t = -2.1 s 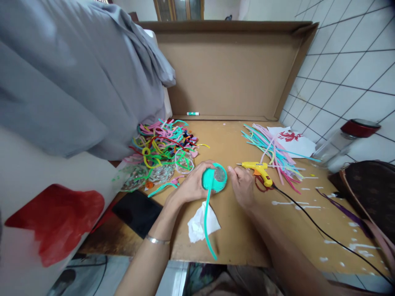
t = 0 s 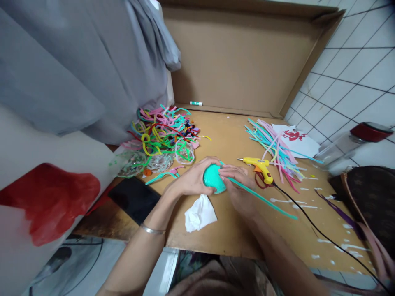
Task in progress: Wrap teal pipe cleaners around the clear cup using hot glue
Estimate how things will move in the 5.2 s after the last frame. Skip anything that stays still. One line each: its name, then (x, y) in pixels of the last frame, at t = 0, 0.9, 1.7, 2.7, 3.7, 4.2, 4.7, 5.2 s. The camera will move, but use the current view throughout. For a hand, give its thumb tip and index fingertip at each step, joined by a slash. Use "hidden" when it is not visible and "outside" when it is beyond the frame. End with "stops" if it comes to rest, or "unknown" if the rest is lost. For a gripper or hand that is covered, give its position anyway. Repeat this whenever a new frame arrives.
teal pipe cleaner: (258, 196) (249, 205) (246, 215) (254, 216) (238, 211) (244, 203) (245, 180) (246, 183)
yellow hot glue gun: (260, 166) (260, 166) (260, 166) (260, 166) (260, 166) (256, 164) (257, 164) (255, 158)
left hand: (213, 191)/(222, 167) (212, 192)/(222, 167) (215, 194)/(224, 170) (215, 194)/(225, 171) (212, 190)/(220, 166) (214, 187)/(216, 162) (214, 177)/(212, 158) (215, 178)/(213, 158)
right hand: (223, 176)/(220, 178) (223, 177)/(219, 177) (222, 175)/(224, 172) (219, 177)/(228, 162) (229, 174)/(231, 160) (259, 162)/(260, 159) (256, 167)/(267, 167) (253, 165)/(261, 160)

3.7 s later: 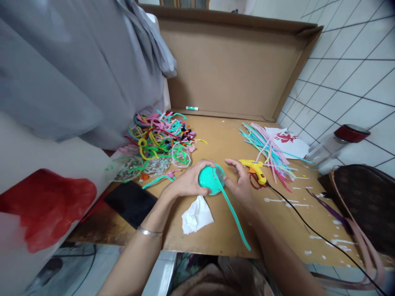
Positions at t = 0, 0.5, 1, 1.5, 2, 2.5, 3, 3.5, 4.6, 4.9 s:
teal pipe cleaner: (233, 210) (238, 203) (239, 181) (240, 183) (244, 191) (241, 196) (241, 206) (243, 203) (239, 197) (240, 194)
yellow hot glue gun: (254, 168) (250, 165) (251, 165) (248, 160) (244, 162) (247, 159) (239, 165) (253, 163) (253, 151) (250, 162)
left hand: (208, 192)/(215, 168) (209, 188)/(211, 164) (210, 179)/(207, 161) (211, 180)/(208, 161) (212, 184)/(212, 163) (210, 185)/(210, 163) (211, 187)/(212, 165) (212, 189)/(213, 166) (210, 186)/(212, 163) (210, 183)/(211, 162)
right hand: (224, 176)/(225, 162) (252, 164)/(253, 161) (250, 169)/(260, 168) (246, 167)/(254, 161) (241, 169)/(250, 163) (243, 170)/(249, 163) (242, 176)/(247, 166) (256, 172)/(263, 161) (247, 157)/(255, 158) (247, 168)/(253, 166)

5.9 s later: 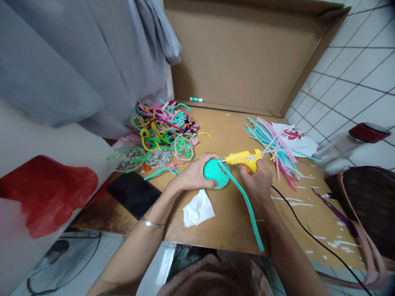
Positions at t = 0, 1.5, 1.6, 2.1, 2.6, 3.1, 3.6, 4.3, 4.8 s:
teal pipe cleaner: (248, 201) (264, 203) (262, 204) (263, 204) (263, 200) (263, 196) (274, 167) (267, 134) (243, 116)
yellow hot glue gun: (245, 159) (261, 166) stops
left hand: (215, 184)/(219, 160) (217, 189)/(225, 165) (216, 189)/(225, 166) (217, 190)/(225, 164) (215, 189)/(226, 165) (222, 190)/(228, 166) (221, 188)/(226, 166) (220, 187)/(224, 163) (218, 182)/(221, 160)
right hand: (241, 165)/(247, 165) (231, 177)/(225, 178) (229, 175)/(225, 178) (228, 174)/(226, 178) (229, 176)/(226, 178) (228, 175)/(226, 177) (229, 166)/(228, 167) (227, 157)/(228, 162) (221, 158)/(220, 158)

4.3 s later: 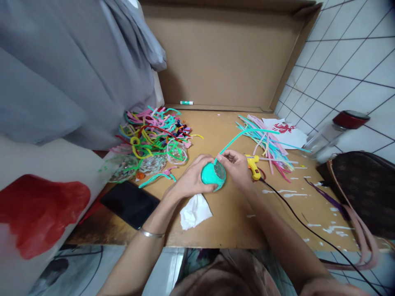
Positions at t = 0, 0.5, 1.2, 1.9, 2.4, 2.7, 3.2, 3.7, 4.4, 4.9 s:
clear cup wrapped in teal pipe cleaners: (214, 176) (211, 174) (208, 171) (209, 174) stops
teal pipe cleaner: (253, 130) (229, 115) (234, 129) (242, 129) (252, 142) (253, 143) (255, 145) stops
yellow hot glue gun: (253, 165) (253, 165) (247, 160) (239, 155) stops
left hand: (214, 186)/(216, 162) (212, 182)/(213, 160) (209, 174)/(206, 155) (210, 179)/(209, 159) (210, 182)/(212, 162) stops
right hand: (217, 156)/(220, 161) (212, 158)/(212, 158) (244, 162)/(254, 165) (238, 160)/(244, 160) (238, 162)/(244, 162) (238, 161)/(243, 161) (239, 162)/(244, 163) stops

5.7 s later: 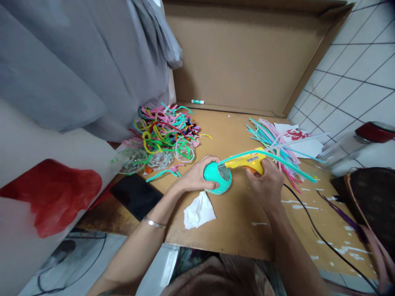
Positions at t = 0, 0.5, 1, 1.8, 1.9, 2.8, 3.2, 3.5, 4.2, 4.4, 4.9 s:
teal pipe cleaner: (267, 154) (267, 154) (267, 154) (265, 150) (266, 150) (269, 157) (269, 179) (274, 183) (266, 196) stops
yellow hot glue gun: (248, 161) (249, 161) (249, 160) (254, 157) (256, 158) (262, 169) stops
right hand: (249, 167)/(256, 173) (250, 167)/(256, 173) (250, 167)/(257, 173) (248, 162)/(256, 164) (250, 163)/(258, 163) (230, 168)/(233, 156) (237, 167)/(233, 168) (234, 171)/(231, 172) (229, 178)/(225, 179) stops

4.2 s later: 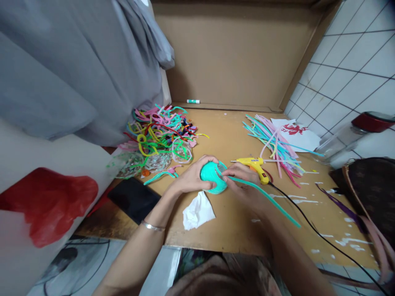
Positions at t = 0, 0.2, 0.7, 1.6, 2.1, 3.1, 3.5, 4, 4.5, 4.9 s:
teal pipe cleaner: (263, 192) (262, 193) (261, 195) (257, 200) (258, 199) (260, 196) (261, 195) (261, 190) (259, 192) (257, 194)
left hand: (213, 185)/(218, 164) (213, 185)/(218, 164) (214, 185)/(218, 164) (215, 170)/(217, 165) (213, 171)/(216, 163) (222, 188)/(218, 166) (220, 187)/(219, 167) (221, 186)/(220, 166) (218, 184)/(222, 166) (225, 189)/(222, 167)

